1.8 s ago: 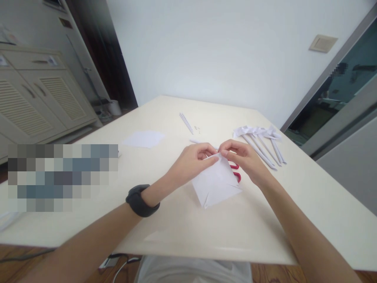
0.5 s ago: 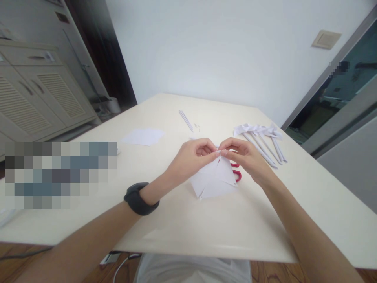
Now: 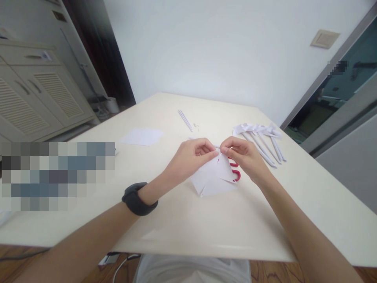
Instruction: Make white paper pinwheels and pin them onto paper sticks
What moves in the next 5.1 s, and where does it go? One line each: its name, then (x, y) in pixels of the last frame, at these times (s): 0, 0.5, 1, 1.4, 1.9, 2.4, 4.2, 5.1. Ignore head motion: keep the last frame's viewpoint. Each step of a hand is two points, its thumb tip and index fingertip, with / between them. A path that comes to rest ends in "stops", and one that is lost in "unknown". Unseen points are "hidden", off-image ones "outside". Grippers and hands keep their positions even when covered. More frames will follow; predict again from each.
white paper square with diagonal slits: (213, 175) (213, 176) (213, 176) (213, 172) (212, 172) (213, 176) (217, 162) (213, 181)
left hand: (219, 152)/(216, 156) (218, 155)/(217, 158) (217, 152)/(215, 156) (215, 154)/(216, 156) (211, 153)/(215, 154) (213, 155)/(212, 158) (143, 130)/(133, 129) (213, 155)/(212, 158)
right hand: (224, 149)/(224, 155) (222, 152)/(222, 156) (222, 151)/(220, 153) (221, 152)/(220, 156) (221, 153)/(219, 154) (219, 156)/(221, 158) (227, 146)/(227, 149) (217, 156)/(215, 158)

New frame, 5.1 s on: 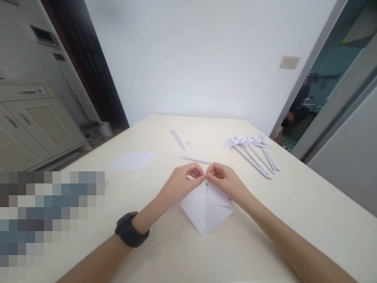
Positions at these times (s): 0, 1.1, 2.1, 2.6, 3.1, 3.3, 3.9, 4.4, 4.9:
white paper square with diagonal slits: (207, 204) (208, 210) (213, 200) (214, 200) (211, 202) (209, 202) (206, 201) (204, 205) (205, 208)
left hand: (204, 176)/(205, 179) (201, 181)/(205, 185) (204, 175)/(207, 179) (206, 174)/(207, 179) (206, 173)/(207, 178) (206, 172)/(207, 176) (205, 174)/(204, 170) (205, 177)/(205, 173) (206, 181)/(207, 177)

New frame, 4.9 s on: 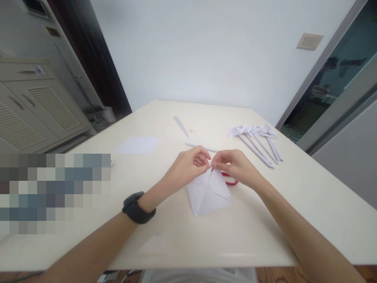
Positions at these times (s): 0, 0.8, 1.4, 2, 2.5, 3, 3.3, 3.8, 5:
white paper square with diagonal slits: (208, 190) (207, 186) (210, 186) (213, 184) (213, 182) (218, 180) (215, 183) stops
left hand: (210, 165)/(211, 162) (208, 163)/(210, 162) (208, 163)/(211, 164) (210, 159)/(210, 161) (212, 159)/(211, 160) stops
right hand: (216, 165)/(214, 170) (216, 163)/(213, 165) (215, 163)/(216, 166) (215, 160)/(216, 162) (214, 161)/(216, 161) (218, 158)/(217, 160) (217, 159)/(217, 162) (217, 158)/(217, 162) (218, 156)/(218, 159)

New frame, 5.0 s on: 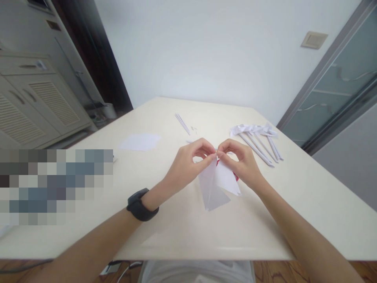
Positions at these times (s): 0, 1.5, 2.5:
white paper square with diagonal slits: (217, 182) (205, 172) (201, 178)
red-handled scissors: (230, 172) (222, 170) (222, 155)
left hand: (216, 155)/(216, 155) (209, 150)/(211, 153) (209, 147)/(210, 148)
right hand: (220, 154)/(219, 157) (224, 173)/(228, 170) (215, 158)/(223, 148)

